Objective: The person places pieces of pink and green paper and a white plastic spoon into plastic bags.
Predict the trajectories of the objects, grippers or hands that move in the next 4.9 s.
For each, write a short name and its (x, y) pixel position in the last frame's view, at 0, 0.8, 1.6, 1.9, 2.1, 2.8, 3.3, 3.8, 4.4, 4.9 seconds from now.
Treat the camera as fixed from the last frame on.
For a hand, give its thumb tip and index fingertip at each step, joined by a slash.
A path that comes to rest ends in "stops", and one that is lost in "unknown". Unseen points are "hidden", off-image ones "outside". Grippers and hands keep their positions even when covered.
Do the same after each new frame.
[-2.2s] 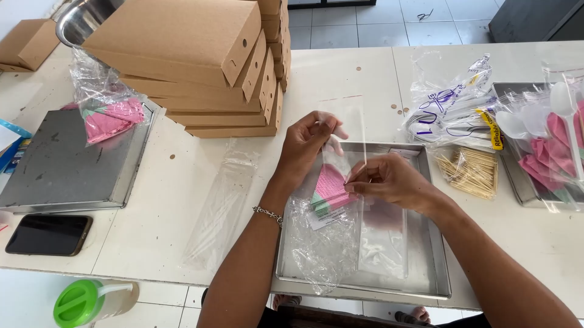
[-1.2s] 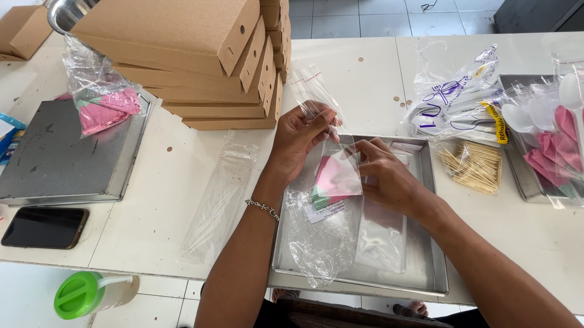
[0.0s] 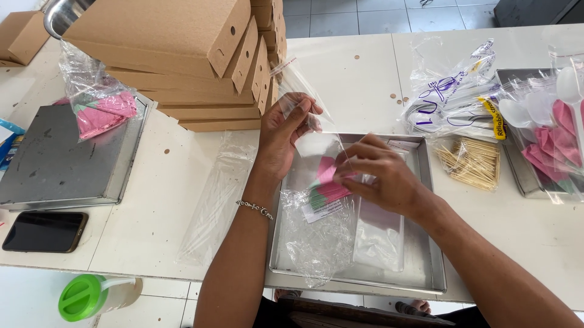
clear plastic bag: (308, 108) (308, 112) (309, 112) (309, 114) (313, 119) (358, 164) (338, 172) (328, 174) (332, 179) (330, 181)
folded pink and green paper napkin: (336, 173) (343, 163) (348, 170) (351, 172) (358, 154) (398, 116) (415, 107) (394, 120) (382, 128) (366, 147)
left hand: (306, 102)/(311, 101) (308, 104)/(312, 105) (307, 104)/(310, 107) (311, 106)/(313, 108) (313, 109)/(315, 108) (361, 169)/(370, 172) (350, 150)/(358, 153) (354, 154)/(359, 153) (358, 163)/(357, 159) (352, 165)/(354, 164)
right hand: (338, 179)/(335, 176) (357, 158)/(351, 149) (356, 169)/(347, 162) (357, 172)/(349, 166) (368, 154)/(356, 144) (405, 111)/(400, 103) (413, 104)/(421, 87) (391, 121)/(404, 99) (385, 132)/(393, 103) (370, 147)/(374, 134)

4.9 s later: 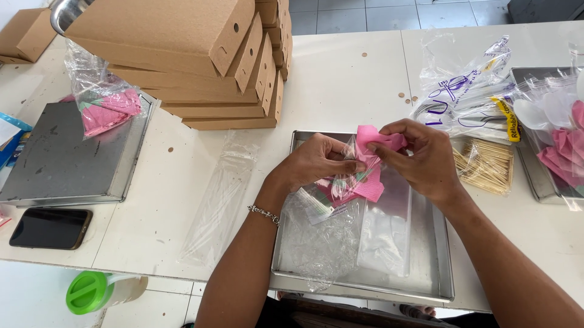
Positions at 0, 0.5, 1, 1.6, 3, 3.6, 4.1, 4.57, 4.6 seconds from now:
clear plastic bag: (335, 184) (329, 190) (331, 191) (337, 183) (388, 112) (367, 113) (344, 133) stops
folded pink and green paper napkin: (372, 149) (373, 143) (369, 146) (370, 142) (417, 100) (383, 118) (358, 140) stops
left hand: (357, 168)/(359, 167) (360, 166)/(358, 171) (361, 168)/(357, 173) (365, 165)/(360, 159) (295, 93)/(321, 95) (333, 109)/(353, 111) (334, 114)/(332, 116) (350, 132)/(355, 124) (353, 135)/(358, 123)
right hand: (376, 149)/(381, 135) (375, 143)/(377, 120) (379, 148)/(380, 143) (372, 147)/(376, 136) (436, 105)/(417, 96) (386, 148)/(380, 105) (364, 173)/(348, 131) (365, 159)/(352, 123) (365, 159)/(352, 125)

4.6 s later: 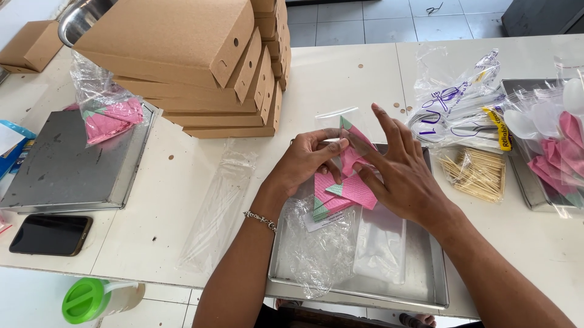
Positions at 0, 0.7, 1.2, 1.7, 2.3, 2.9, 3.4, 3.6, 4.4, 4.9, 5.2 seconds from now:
clear plastic bag: (339, 141) (342, 145) (342, 144) (338, 130) (339, 128) (335, 129) (331, 130) stops
folded pink and green paper napkin: (354, 146) (346, 146) (349, 143) (347, 132) (342, 124) (335, 130) (334, 132) stops
printed plastic pack of spoons: (458, 109) (458, 109) (458, 109) (458, 109) (458, 109) (458, 109) (458, 109) (450, 120) stops
left hand: (348, 143)/(353, 132) (330, 127)/(333, 134) (340, 135)/(349, 134) (343, 139)/(345, 148) (341, 133)/(352, 148) (344, 146)/(343, 144) (337, 133)/(337, 141) stops
right hand: (360, 167)/(347, 134) (351, 165)/(343, 145) (349, 171)/(347, 133) (354, 166)/(344, 135) (356, 168)/(345, 138) (367, 156)/(358, 146) (455, 77)/(440, 71) (456, 102)/(438, 99) (461, 107)/(432, 97) (463, 103)/(435, 99) (446, 99)/(433, 98)

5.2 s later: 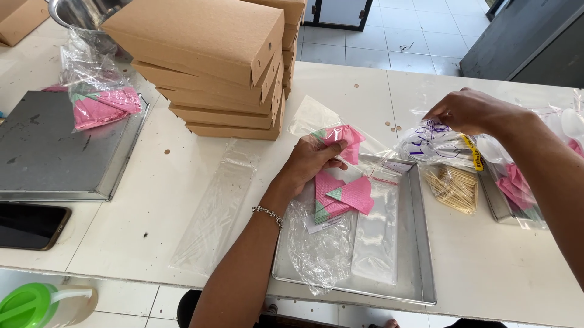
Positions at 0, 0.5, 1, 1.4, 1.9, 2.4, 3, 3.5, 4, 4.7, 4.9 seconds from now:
folded pink and green paper napkin: (341, 142) (341, 142) (342, 143) (341, 143) (341, 144) (341, 144) (339, 142) (336, 141) (337, 141) (328, 132) (327, 132)
white plastic spoon: hidden hidden hidden hidden hidden hidden (470, 162) (405, 175) (385, 167) (384, 156) (385, 161)
left hand: (347, 143)/(345, 148) (345, 143)/(343, 148) (346, 143)/(341, 151) (346, 144)/(343, 151) (346, 145)/(343, 152) (343, 145)/(342, 152) (343, 142)/(340, 152) (340, 140)/(339, 154) (342, 141)/(339, 151) (340, 135)/(334, 153) (338, 135)/(330, 149)
right hand: (435, 121)/(423, 120) (426, 124)/(419, 108) (440, 126)/(410, 103) (435, 116)/(414, 122) (436, 116)/(419, 117) (449, 93)/(436, 89) (505, 157)/(504, 153) (440, 180)/(443, 173) (412, 177)/(416, 173) (412, 167)/(420, 170) (416, 172)/(425, 172)

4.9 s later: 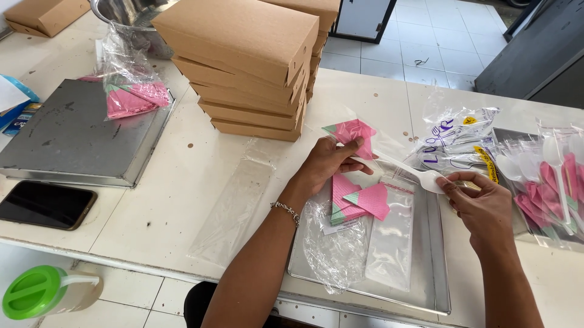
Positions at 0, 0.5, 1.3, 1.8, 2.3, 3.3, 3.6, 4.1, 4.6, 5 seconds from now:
clear plastic bag: (359, 141) (365, 150) (368, 149) (368, 148) (371, 149) (370, 137) (371, 137) (372, 138) (369, 140) (370, 146)
white plastic spoon: (407, 169) (382, 156) (367, 141) (364, 140) (368, 141) (363, 129) (362, 130) (364, 131) (364, 132) (366, 138)
wooden toothpick: hidden hidden hidden hidden hidden hidden hidden (440, 163) (412, 163) (398, 159)
left hand: (364, 139)/(354, 153) (371, 147)/(365, 162) (372, 153)/(374, 161) (368, 152)/(369, 150) (369, 152)/(370, 156) (365, 135)/(357, 151) (366, 137)/(360, 153) (366, 137)/(366, 149) (365, 138)/(362, 153) (364, 146)/(367, 150)
right hand: (438, 181)/(446, 182) (413, 167)/(420, 174) (398, 166)/(402, 162) (403, 159)/(408, 158) (408, 167)/(409, 142) (455, 190)/(455, 190) (461, 185)/(452, 185) (452, 171)/(452, 159) (428, 165)/(425, 158) (415, 164)/(418, 159)

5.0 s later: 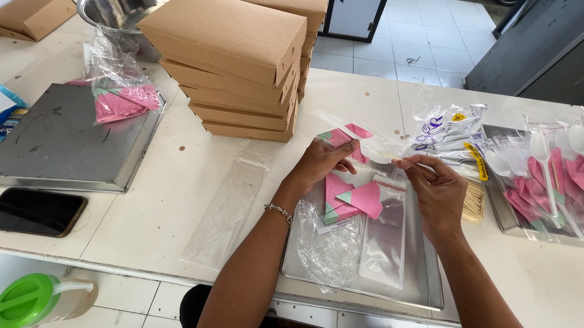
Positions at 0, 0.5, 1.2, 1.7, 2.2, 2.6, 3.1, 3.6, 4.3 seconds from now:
clear plastic bag: (360, 146) (355, 140) (359, 140) (366, 145) (385, 155) (397, 160) (444, 148) (580, 169) outside
folded pink and green paper napkin: (346, 141) (340, 136) (344, 137) (347, 141) (381, 155) (393, 164) (444, 153) (583, 167) outside
white plastic spoon: (356, 138) (349, 131) (352, 130) (357, 133) (386, 150) (394, 153) (437, 147) (571, 172) outside
wooden toothpick: (387, 158) (375, 145) (365, 151) (363, 155) hidden hidden hidden hidden hidden
left hand: (354, 145)/(357, 149) (350, 140)/(354, 143) (355, 142)/(359, 145) (363, 150)/(363, 152) (354, 135)/(359, 128) (370, 165)/(372, 156) (367, 142)/(374, 133) (364, 147)/(373, 143) (355, 141)/(361, 141)
right hand: (403, 162)/(407, 158) (390, 153)/(398, 145) (385, 150)/(423, 142) (396, 163)/(401, 135) (415, 162)/(418, 146) (430, 144)/(436, 125) (438, 151)/(439, 161) (578, 167)/outside (404, 181)/(394, 163)

